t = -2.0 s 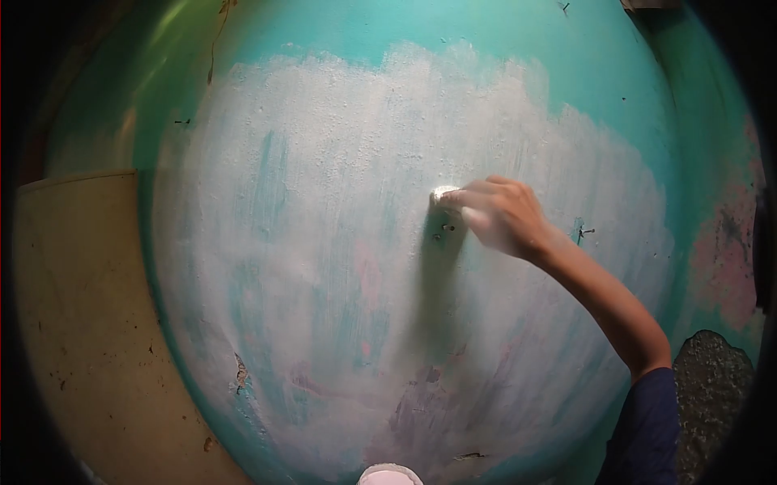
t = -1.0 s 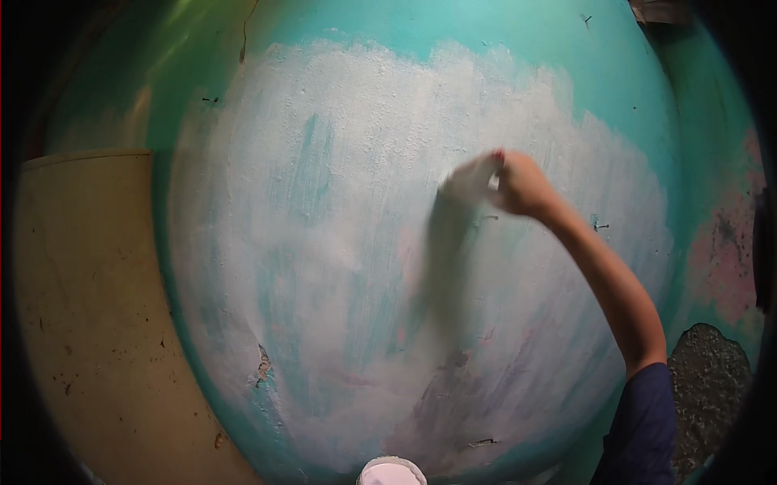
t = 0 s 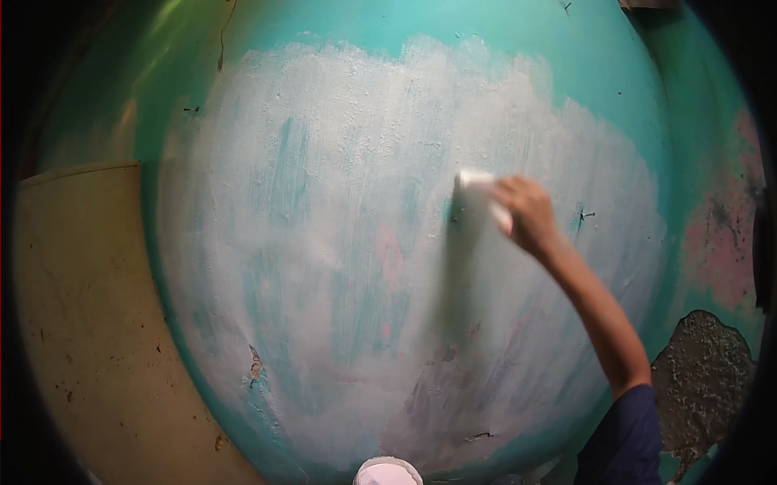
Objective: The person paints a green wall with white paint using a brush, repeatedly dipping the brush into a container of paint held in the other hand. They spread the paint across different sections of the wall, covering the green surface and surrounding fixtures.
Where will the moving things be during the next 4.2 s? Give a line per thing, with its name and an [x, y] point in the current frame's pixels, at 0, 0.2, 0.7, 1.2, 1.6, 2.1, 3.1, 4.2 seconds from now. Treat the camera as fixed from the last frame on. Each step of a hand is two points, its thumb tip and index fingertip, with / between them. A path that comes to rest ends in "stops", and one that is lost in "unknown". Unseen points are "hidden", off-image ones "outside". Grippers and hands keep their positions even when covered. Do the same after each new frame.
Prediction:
white paintbrush with red tip: [484, 192] [485, 223] [517, 178] [474, 282] [426, 253] [419, 245] [397, 380] [459, 476]
small round paint container: [388, 475] [399, 473] [394, 484] outside outside outside [333, 482] outside
left hand: outside/[376, 476] [404, 482]/[390, 471] outside/[387, 476] outside outside outside outside/[314, 484] outside
right hand: [492, 203]/[479, 183] [498, 240]/[485, 222] [509, 189]/[503, 175] [483, 293]/[472, 278] [437, 275]/[422, 255] [425, 271]/[411, 250] [401, 386]/[400, 375] [460, 470]/[462, 465]

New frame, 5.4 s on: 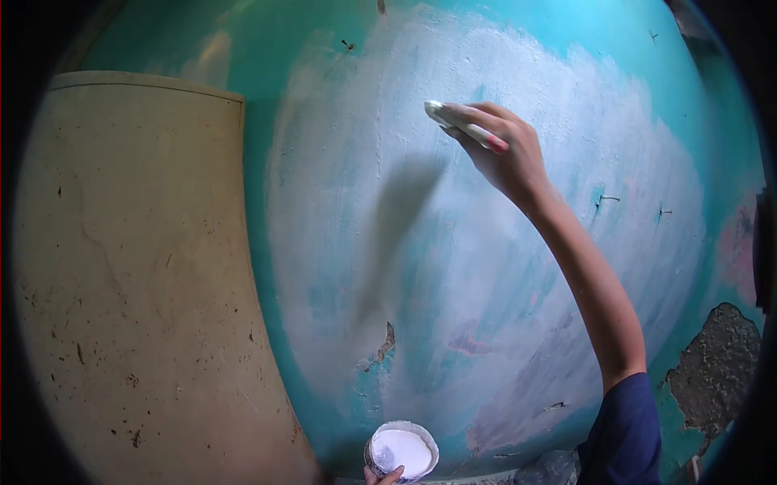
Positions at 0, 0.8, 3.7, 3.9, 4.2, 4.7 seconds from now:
white paintbrush with red tip: [461, 124] [429, 83] hidden hidden [375, 283] [399, 168]
small round paint container: [402, 452] [392, 449] hidden hidden [366, 460] [372, 468]
left hand: [402, 471]/[395, 463] [388, 467]/[373, 458] unknown
right hand: [459, 133]/[450, 112] [427, 95]/[415, 83] unknown

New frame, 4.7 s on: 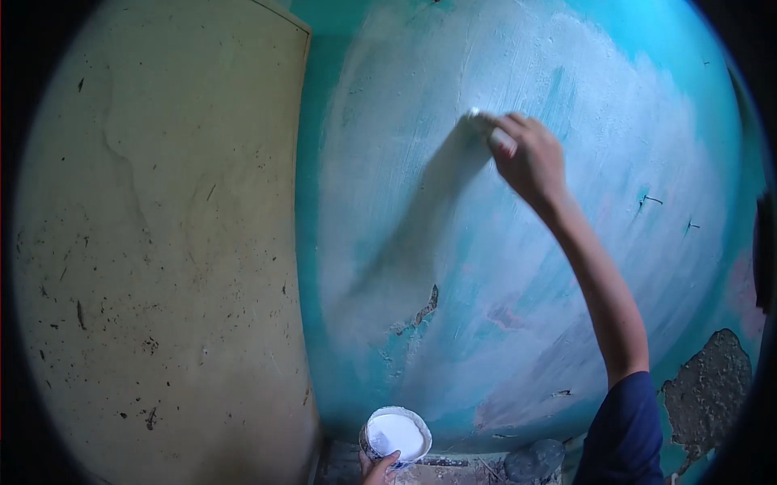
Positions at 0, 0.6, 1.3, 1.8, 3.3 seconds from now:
white paintbrush with red tip: [489, 127] [493, 185] [511, 182] [466, 303] [504, 185]
small round paint container: [396, 438] [393, 442] [395, 441] [400, 440] [412, 431]
left hand: [393, 455]/[388, 449] [392, 463]/[384, 452] [391, 462]/[391, 454] [399, 463]/[398, 454] [410, 448]/[405, 441]
right hand: [491, 151]/[481, 134] [486, 197]/[478, 187] [504, 200]/[498, 184] [471, 306]/[464, 296] [507, 194]/[499, 187]

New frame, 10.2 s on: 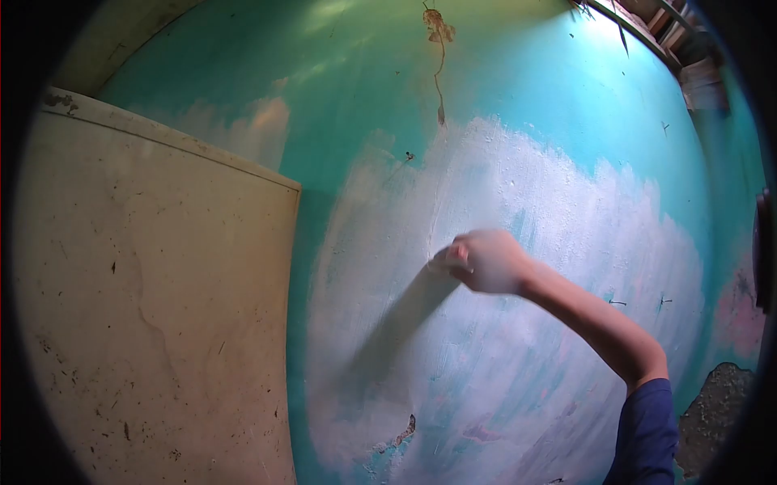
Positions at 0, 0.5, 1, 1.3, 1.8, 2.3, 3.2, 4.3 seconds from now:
white paintbrush with red tip: hidden hidden hidden [419, 335] [414, 329] [394, 425] outside outside

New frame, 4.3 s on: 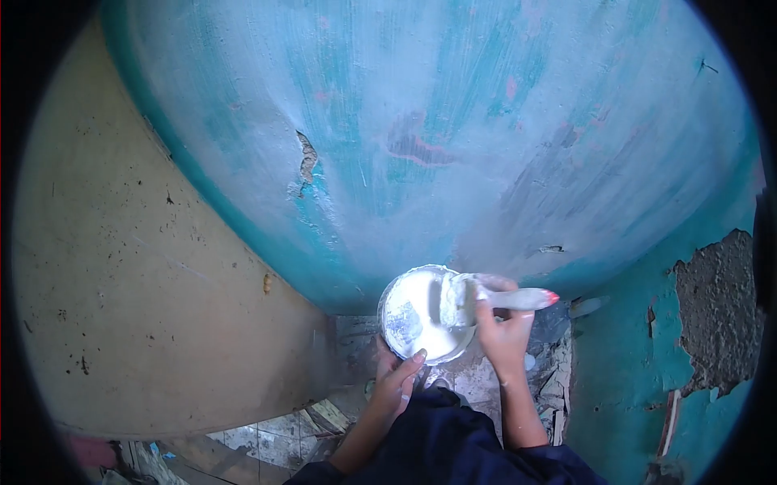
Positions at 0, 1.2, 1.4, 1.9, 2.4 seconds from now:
white paintbrush with red tip: [490, 299] [529, 293] [527, 301] [565, 304] [724, 162]
small round paint container: [427, 315] [460, 311] [445, 302] [439, 313] [485, 296]
left hand: [419, 357]/[395, 319] [454, 348]/[430, 318] [438, 341]/[417, 310] [423, 336]/[413, 309] [479, 325]/[462, 305]
right hand: [474, 300]/[479, 286] [534, 290]/[530, 281] [530, 297]/[531, 288] [570, 302]/[569, 289] [709, 143]/[720, 125]

